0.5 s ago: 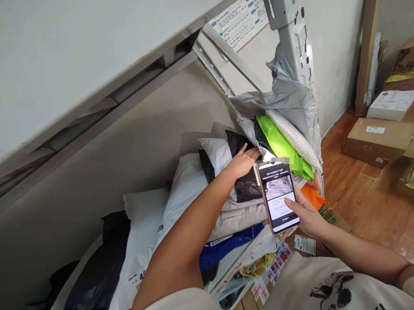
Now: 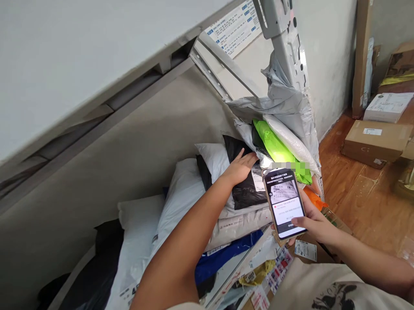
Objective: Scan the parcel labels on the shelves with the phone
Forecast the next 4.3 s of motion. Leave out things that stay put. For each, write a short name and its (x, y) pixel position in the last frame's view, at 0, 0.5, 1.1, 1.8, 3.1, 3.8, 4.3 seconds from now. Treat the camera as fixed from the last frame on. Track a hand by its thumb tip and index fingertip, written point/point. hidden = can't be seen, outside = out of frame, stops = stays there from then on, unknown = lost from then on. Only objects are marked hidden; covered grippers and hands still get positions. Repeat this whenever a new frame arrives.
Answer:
smartphone: (285, 203) (303, 191) (299, 191) (304, 189) (305, 189) (308, 188) (315, 189)
right hand: (288, 221)/(282, 186) (306, 210)/(308, 174) (301, 206)/(310, 173) (309, 214)/(305, 174) (311, 213)/(305, 174) (313, 213)/(307, 173) (325, 215)/(315, 178)

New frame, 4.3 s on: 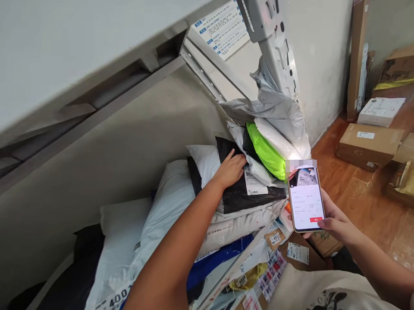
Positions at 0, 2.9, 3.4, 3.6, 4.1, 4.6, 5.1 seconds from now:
smartphone: (305, 196) (315, 199) (275, 202) (272, 201) (274, 193) (308, 188) (285, 195)
black mailer with white label: (242, 183) (223, 179) (223, 179) (223, 179) (223, 179) hidden hidden
white plastic mailer: (250, 160) hidden hidden hidden (249, 182) (250, 191) (247, 192)
right hand: (315, 223)/(306, 184) (319, 203)/(299, 190) (288, 210)/(272, 184) (280, 202)/(267, 184) (279, 196)/(272, 178) (318, 195)/(302, 175) (298, 197)/(282, 172)

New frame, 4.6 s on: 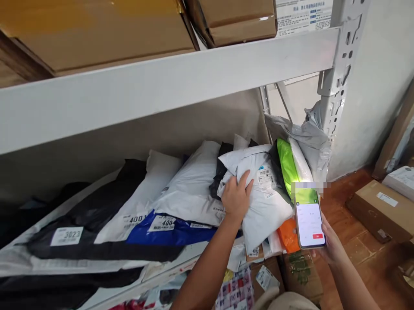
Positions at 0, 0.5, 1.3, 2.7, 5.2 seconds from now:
smartphone: (309, 217) (288, 210) (288, 210) (308, 212) (267, 193)
white plastic mailer: (259, 194) (254, 193) (252, 191) (259, 184) (254, 161)
left hand: (251, 180)/(247, 170) (246, 180)/(256, 168) (252, 180)/(257, 169) (276, 152)/(272, 155) unknown
right hand: (317, 225)/(307, 203) (300, 216)/(292, 191) (304, 215)/(287, 187) (319, 229)/(308, 200) (267, 201)/(277, 179)

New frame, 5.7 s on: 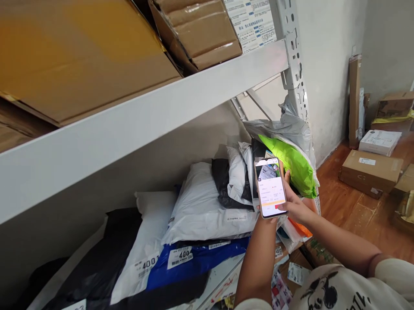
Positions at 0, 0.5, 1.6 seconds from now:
smartphone: (270, 188) (265, 211) (331, 199)
small black mailer: (260, 153) (262, 161) (256, 165)
neon green mailer: (292, 164) (292, 164) (284, 169)
left hand: (280, 212)/(272, 180) (286, 172)/(281, 163) (284, 154)/(277, 149)
right hand: (274, 206)/(272, 171) (274, 235)/(261, 192) (354, 215)/(323, 184)

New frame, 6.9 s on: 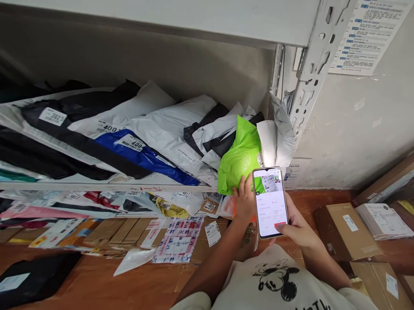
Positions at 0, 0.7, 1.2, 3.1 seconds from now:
smartphone: (270, 202) (310, 201) (305, 204) (291, 211)
neon green mailer: hidden (253, 160) (242, 147) (242, 147)
white bubble mailer: (267, 143) (267, 151) (262, 151) hidden
right hand: (272, 227)/(271, 186) (318, 217)/(311, 191) (307, 220)/(305, 195) (295, 207)/(294, 206)

